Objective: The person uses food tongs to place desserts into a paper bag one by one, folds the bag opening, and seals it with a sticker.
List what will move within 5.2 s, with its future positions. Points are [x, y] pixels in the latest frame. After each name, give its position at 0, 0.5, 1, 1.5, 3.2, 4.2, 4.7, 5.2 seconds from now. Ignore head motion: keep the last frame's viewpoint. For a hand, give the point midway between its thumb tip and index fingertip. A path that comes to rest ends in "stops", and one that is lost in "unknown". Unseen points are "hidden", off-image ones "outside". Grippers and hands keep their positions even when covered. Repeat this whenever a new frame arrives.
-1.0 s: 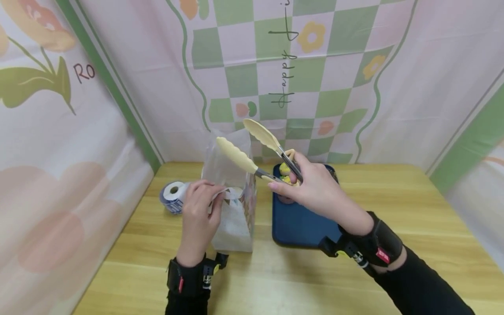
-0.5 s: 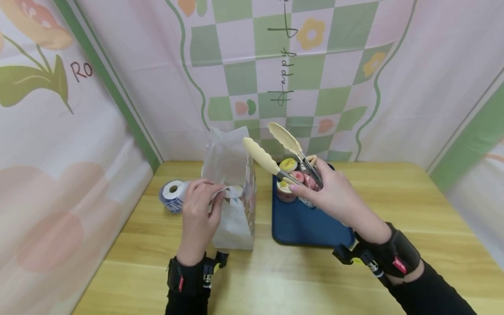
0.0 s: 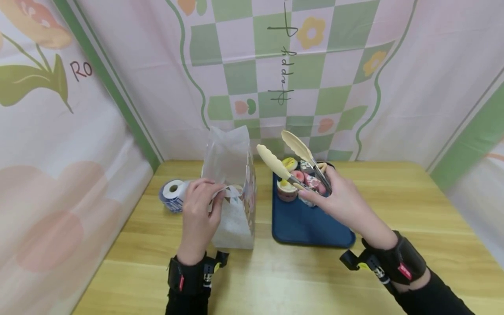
cream-tipped metal food tongs: [299, 169] [309, 175] [316, 181] [322, 187] [329, 209] [329, 212] [329, 212] [330, 206]
white roll cake with green garnish: [306, 199] [306, 199] [306, 199] [306, 199] [306, 199] [310, 195] [311, 194] [312, 188]
right hand: [316, 185] [327, 191] [337, 201] [340, 205] [347, 218] [346, 223] [349, 220] [351, 217]

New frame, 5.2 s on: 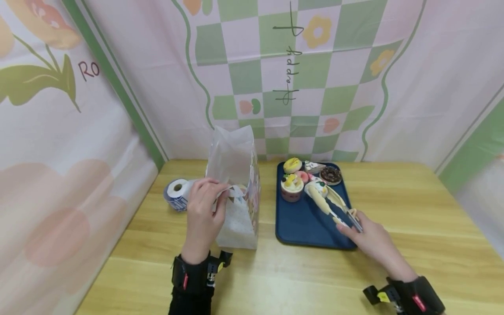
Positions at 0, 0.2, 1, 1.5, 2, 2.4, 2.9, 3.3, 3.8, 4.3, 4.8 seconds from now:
cream-tipped metal food tongs: [335, 207] [335, 204] [333, 192] [329, 184] [319, 178] [311, 174] [302, 171] [296, 169] [288, 167] [278, 166] [266, 168]
white roll cake with green garnish: [317, 189] [316, 184] [312, 170] [306, 159] [295, 154] [288, 148] [276, 144] [270, 143] [260, 140] [250, 140] [235, 142]
right hand: [356, 219] [353, 218] [351, 208] [348, 200] [339, 197] [334, 195] [322, 188] [317, 184] [315, 191] [302, 190] [289, 187]

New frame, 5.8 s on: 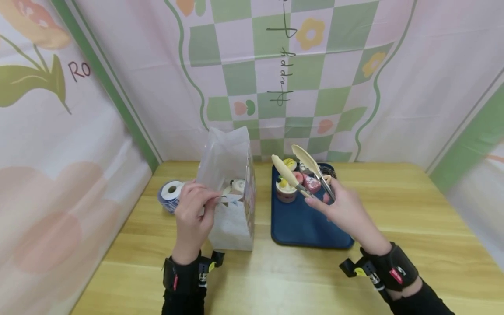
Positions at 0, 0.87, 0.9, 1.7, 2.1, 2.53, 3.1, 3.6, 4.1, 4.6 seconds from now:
cream-tipped metal food tongs: [306, 177] [302, 196] [299, 203] [300, 203] [300, 201] [301, 200] [301, 195] [302, 194] [301, 190] [303, 185]
cupcake with cream and yellow fruit topping: [286, 190] [286, 190] [286, 190] [286, 190] [286, 190] [288, 187] [289, 185] [290, 179] [290, 174] [290, 166]
right hand: [322, 196] [319, 208] [319, 209] [317, 210] [318, 210] [318, 211] [320, 211] [321, 207] [321, 204] [321, 201]

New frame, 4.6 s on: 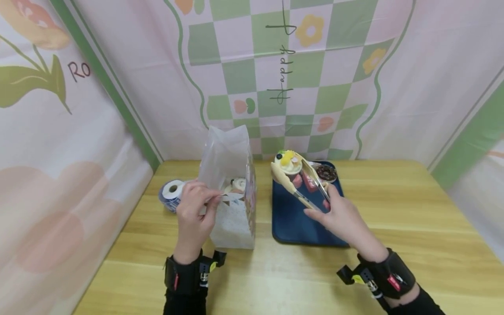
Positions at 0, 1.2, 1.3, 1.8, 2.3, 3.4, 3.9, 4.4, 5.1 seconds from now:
cream-tipped metal food tongs: [303, 184] [299, 169] [298, 169] [292, 163] [280, 159] [256, 164] [281, 164] [307, 167] [318, 176]
cupcake with cream and yellow fruit topping: [289, 164] [282, 144] [280, 142] [271, 136] [258, 131] [235, 155] [231, 178] stops
right hand: [322, 200] [319, 184] [317, 182] [311, 177] [301, 178] [275, 180] [303, 186] [325, 187] [335, 193]

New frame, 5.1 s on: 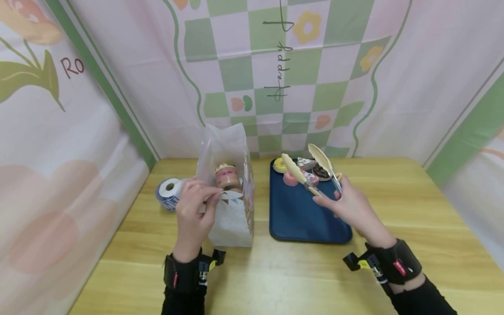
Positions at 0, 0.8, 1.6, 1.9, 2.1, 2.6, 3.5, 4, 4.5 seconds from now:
cream-tipped metal food tongs: [315, 174] [322, 185] [324, 194] [323, 195] [323, 195] [324, 196] [323, 195] [322, 192] [321, 187]
pink triangular cake slice: [311, 179] [311, 179] [311, 179] [311, 179] [311, 179] [311, 179] [309, 177] [308, 170] [304, 165]
right hand: [332, 191] [339, 195] [342, 202] [341, 203] [341, 204] [340, 205] [339, 206] [338, 204] [336, 200]

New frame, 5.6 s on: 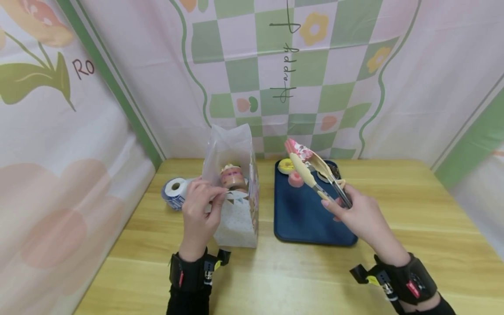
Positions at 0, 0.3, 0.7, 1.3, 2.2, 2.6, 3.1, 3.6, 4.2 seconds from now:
cream-tipped metal food tongs: [321, 179] [320, 176] [314, 172] [292, 165] [280, 167] [300, 164] [310, 172] [310, 180] [310, 187]
pink triangular cake slice: [298, 151] [296, 146] [289, 139] [261, 131] hidden hidden hidden hidden hidden
right hand: [338, 196] [339, 189] [337, 186] [314, 182] [302, 184] [318, 180] [328, 186] [330, 191] [328, 195]

